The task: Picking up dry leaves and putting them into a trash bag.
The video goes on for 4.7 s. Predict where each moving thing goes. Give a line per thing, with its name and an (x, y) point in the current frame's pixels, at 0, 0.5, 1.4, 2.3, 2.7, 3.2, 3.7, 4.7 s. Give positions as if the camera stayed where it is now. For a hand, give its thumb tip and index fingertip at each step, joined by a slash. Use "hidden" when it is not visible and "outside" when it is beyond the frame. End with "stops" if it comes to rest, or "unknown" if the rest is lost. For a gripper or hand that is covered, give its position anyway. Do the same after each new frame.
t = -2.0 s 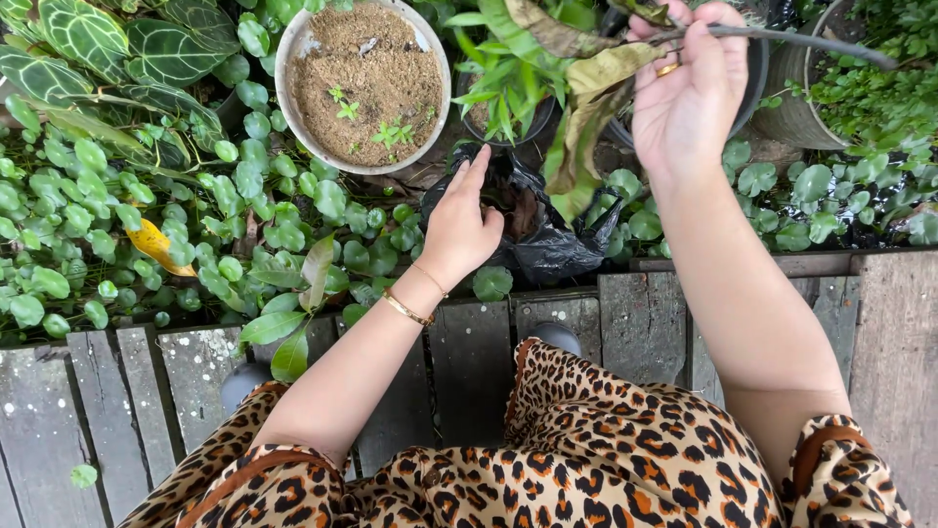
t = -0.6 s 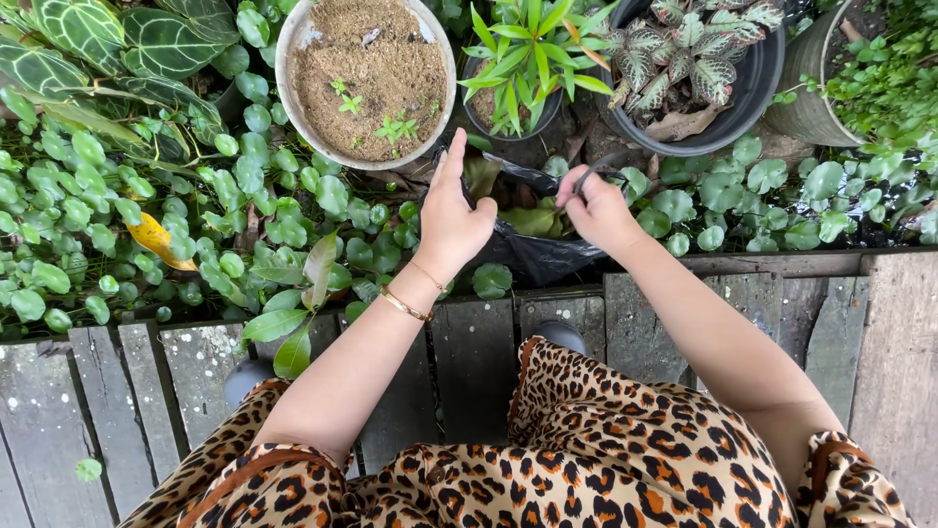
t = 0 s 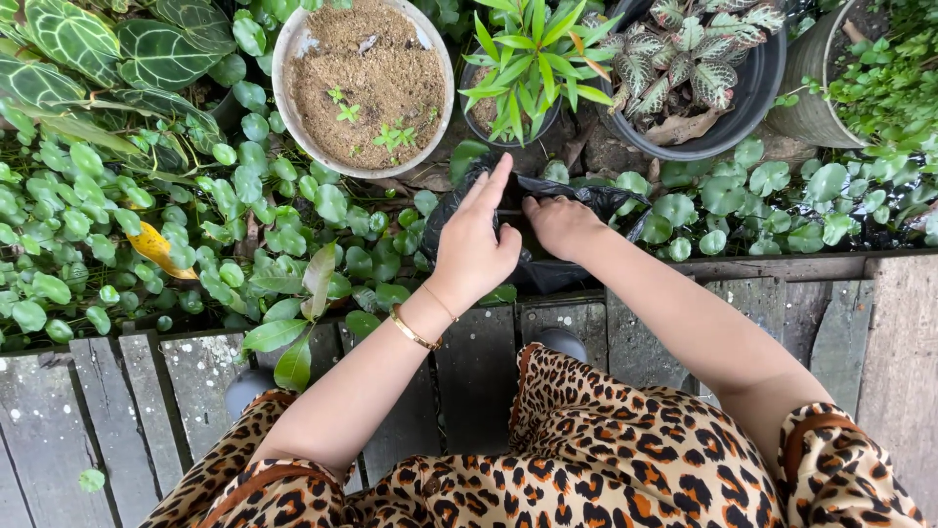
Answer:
black plastic trash bag: (536, 246) (535, 237) (520, 229) (518, 226) (521, 228) (539, 233) (534, 244) (524, 233)
branch with wilted leaves: (513, 217) (535, 228) stops
yellow-green and brown leaf: hidden hidden hidden hidden (583, 115) (545, 159) (513, 216) hidden
left hand: (505, 227)/(504, 151) (486, 221)/(479, 149) (460, 230)/(448, 161) (461, 225)/(446, 155) (465, 222)/(453, 154) (476, 216)/(464, 148) (479, 221)/(466, 155) (477, 222)/(468, 158)
right hand: (538, 220)/(532, 203) (524, 181)/(527, 168) (538, 130)/(539, 102) (555, 114)/(557, 99) (573, 108)/(567, 100) (597, 143)/(595, 134) (543, 205)/(534, 200) (553, 163)/(552, 148)

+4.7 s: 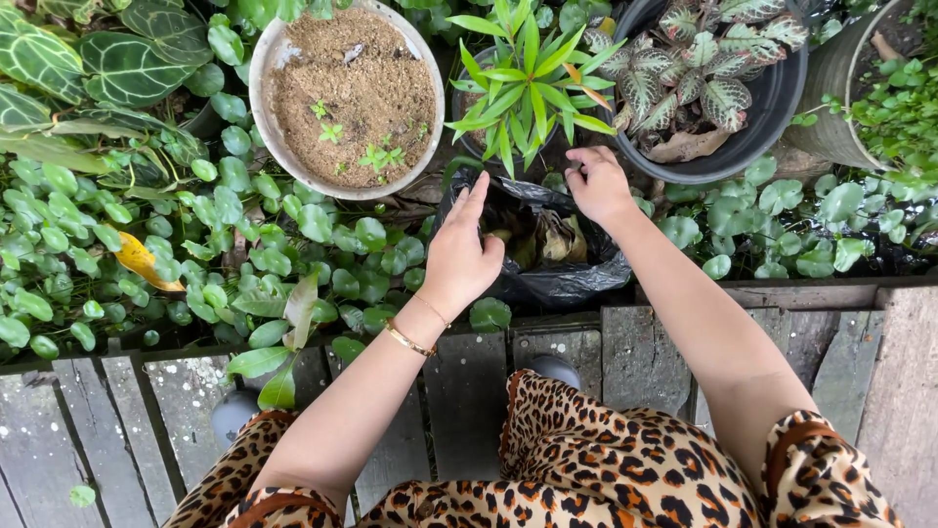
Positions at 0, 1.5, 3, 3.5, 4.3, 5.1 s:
black plastic trash bag: (539, 249) (535, 240) (564, 268) (566, 272) (548, 257) (547, 245)
long green leaf: hidden hidden (596, 213) (543, 228) stops
left hand: (490, 237)/(482, 170) (489, 240)/(477, 176) (493, 244)/(484, 178) (521, 262)/(523, 192) (509, 255)/(506, 188) (503, 252)/(496, 188)
right hand: (569, 170)/(568, 154) (554, 140)/(555, 127) (696, 192)/(674, 212) (586, 218)/(575, 220) (574, 191)/(578, 180) (561, 176)/(569, 160)

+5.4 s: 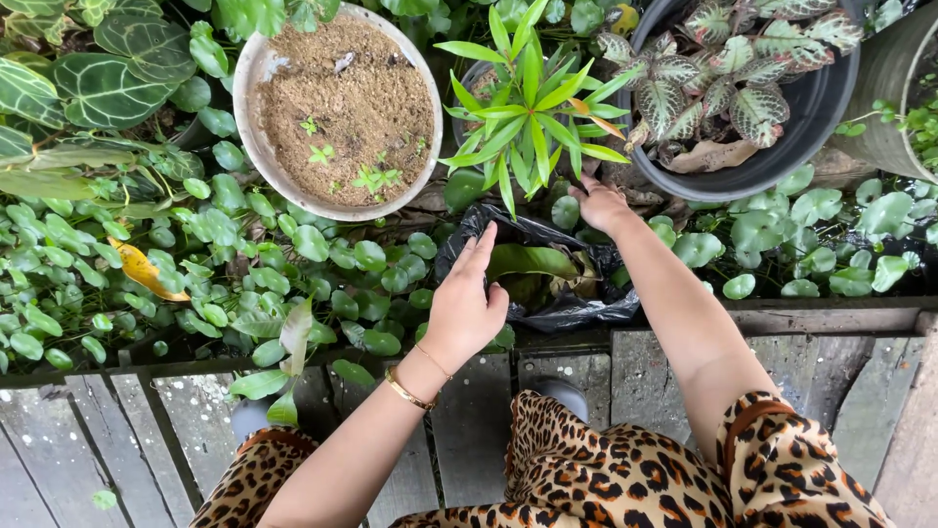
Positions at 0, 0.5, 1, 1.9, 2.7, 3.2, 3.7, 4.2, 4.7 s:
black plastic trash bag: (539, 276) (540, 275) (542, 279) (569, 293) (567, 295) (562, 303) (552, 275) (576, 270) (576, 258)
long brown dry leaf: (598, 176) (595, 176) (589, 173) (622, 256) (639, 254) (555, 260) (558, 267) hidden hidden
left hand: (496, 287)/(487, 222) (492, 291)/(485, 225) (495, 290)/(486, 224) (523, 281)/(518, 213) (515, 279)/(511, 211) (521, 283)/(519, 215) (547, 292)/(569, 225) (555, 261)/(571, 190) (560, 255)/(573, 186)
right hand: (568, 189)/(581, 170) (567, 182)/(578, 169) (568, 188)/(565, 167) (624, 287)/(613, 265) (633, 291)/(621, 268) (580, 289)/(565, 274) (542, 287)/(528, 274) (658, 193)/(656, 182) (659, 177)/(653, 173)

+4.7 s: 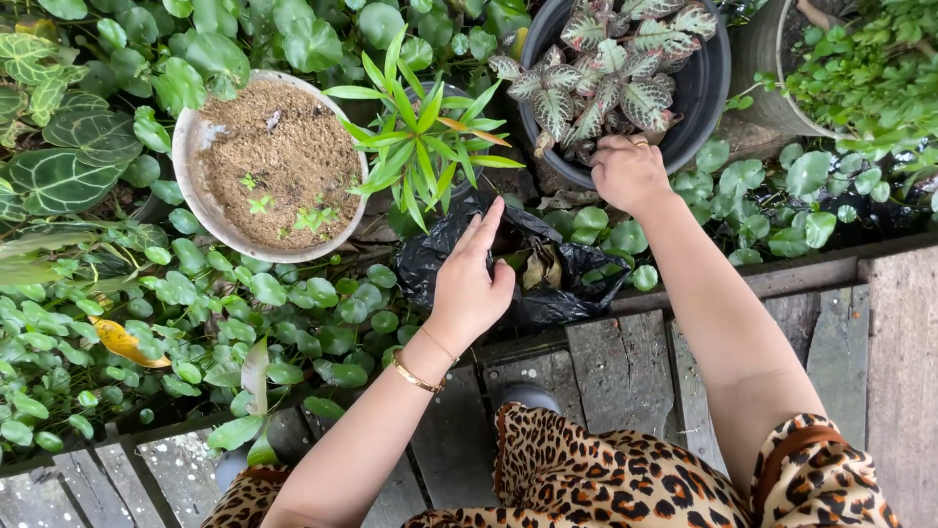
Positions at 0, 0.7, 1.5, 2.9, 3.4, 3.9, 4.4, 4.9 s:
black plastic trash bag: (516, 264) (523, 264) (535, 283) (522, 288) (513, 281) (506, 277) (506, 276) (514, 274)
broad tan dry leaf: (633, 139) (670, 140) (614, 182) hidden hidden hidden hidden hidden
left hand: (502, 264)/(498, 198) (503, 266)/(499, 201) (508, 277)/(504, 211) (515, 284)/(515, 218) stops
right hand: (599, 170)/(594, 167) (611, 168)/(608, 160) (626, 213)/(613, 186) (607, 240)/(605, 226) (589, 235)/(590, 209) (588, 237)/(590, 203) (594, 236)/(593, 204) (601, 224)/(607, 207)

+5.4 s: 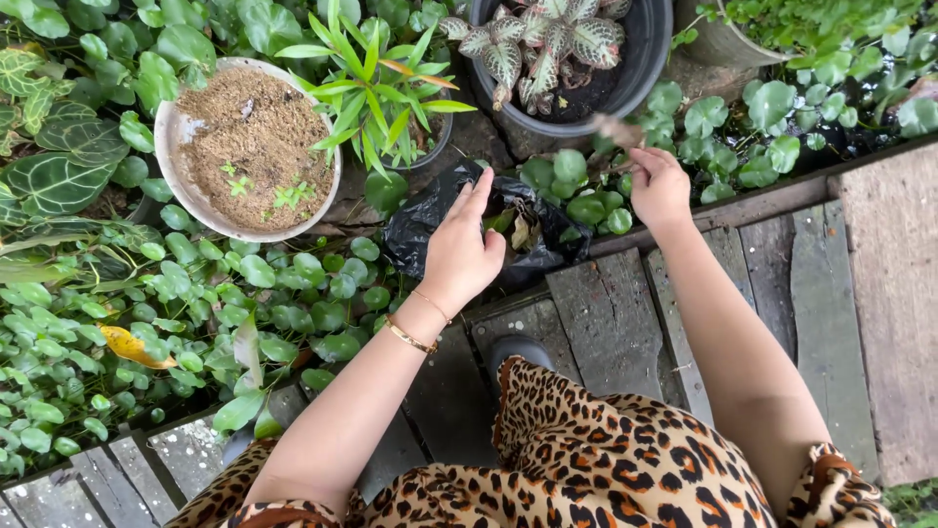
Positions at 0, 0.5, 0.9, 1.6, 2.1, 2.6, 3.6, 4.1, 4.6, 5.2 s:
small pale brown dry leaf: (619, 132) (552, 200) (516, 217) hidden hidden hidden hidden hidden hidden hidden
right hand: (640, 167)/(633, 150) (588, 203)/(574, 195) (539, 235)/(520, 218) (569, 210)/(553, 213) (610, 210)/(601, 202) (594, 218)/(592, 201) (608, 215)/(595, 196) (596, 215)/(583, 199) (609, 196)/(594, 188) (603, 209)/(599, 178)

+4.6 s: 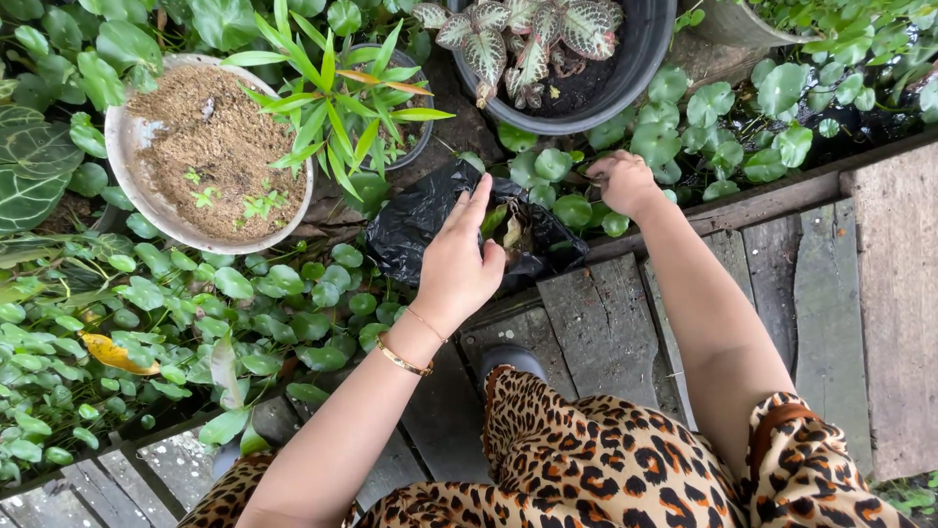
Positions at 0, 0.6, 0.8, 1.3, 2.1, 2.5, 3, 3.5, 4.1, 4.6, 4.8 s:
black plastic trash bag: (478, 229) (476, 221) (478, 218) (475, 219) (479, 220) (481, 221) (482, 227) (486, 214) (426, 225) (326, 254) (271, 285)
gray-brown dry leaf: hidden hidden hidden hidden (602, 160) (593, 150) (604, 142) (583, 190) (419, 291) (154, 446) (154, 446)
left hand: (490, 244)/(483, 174) (491, 242)/(483, 172) (493, 240)/(483, 170) (492, 239)/(484, 168) (494, 239)/(486, 167) (495, 242)/(487, 171) (495, 245)/(491, 174) (488, 223)/(481, 146) (454, 238)/(434, 159) (312, 320)/(243, 244) (245, 350)/(157, 281)
right hand: (607, 182)/(590, 173) (600, 197)/(596, 162) (614, 190)/(602, 174) (600, 193)/(596, 180) (599, 183)/(589, 180) (595, 178)/(594, 162) (627, 147)/(629, 135) (620, 170)/(619, 162) (512, 210)/(504, 182) (452, 203)/(443, 192) (405, 214)/(397, 208)

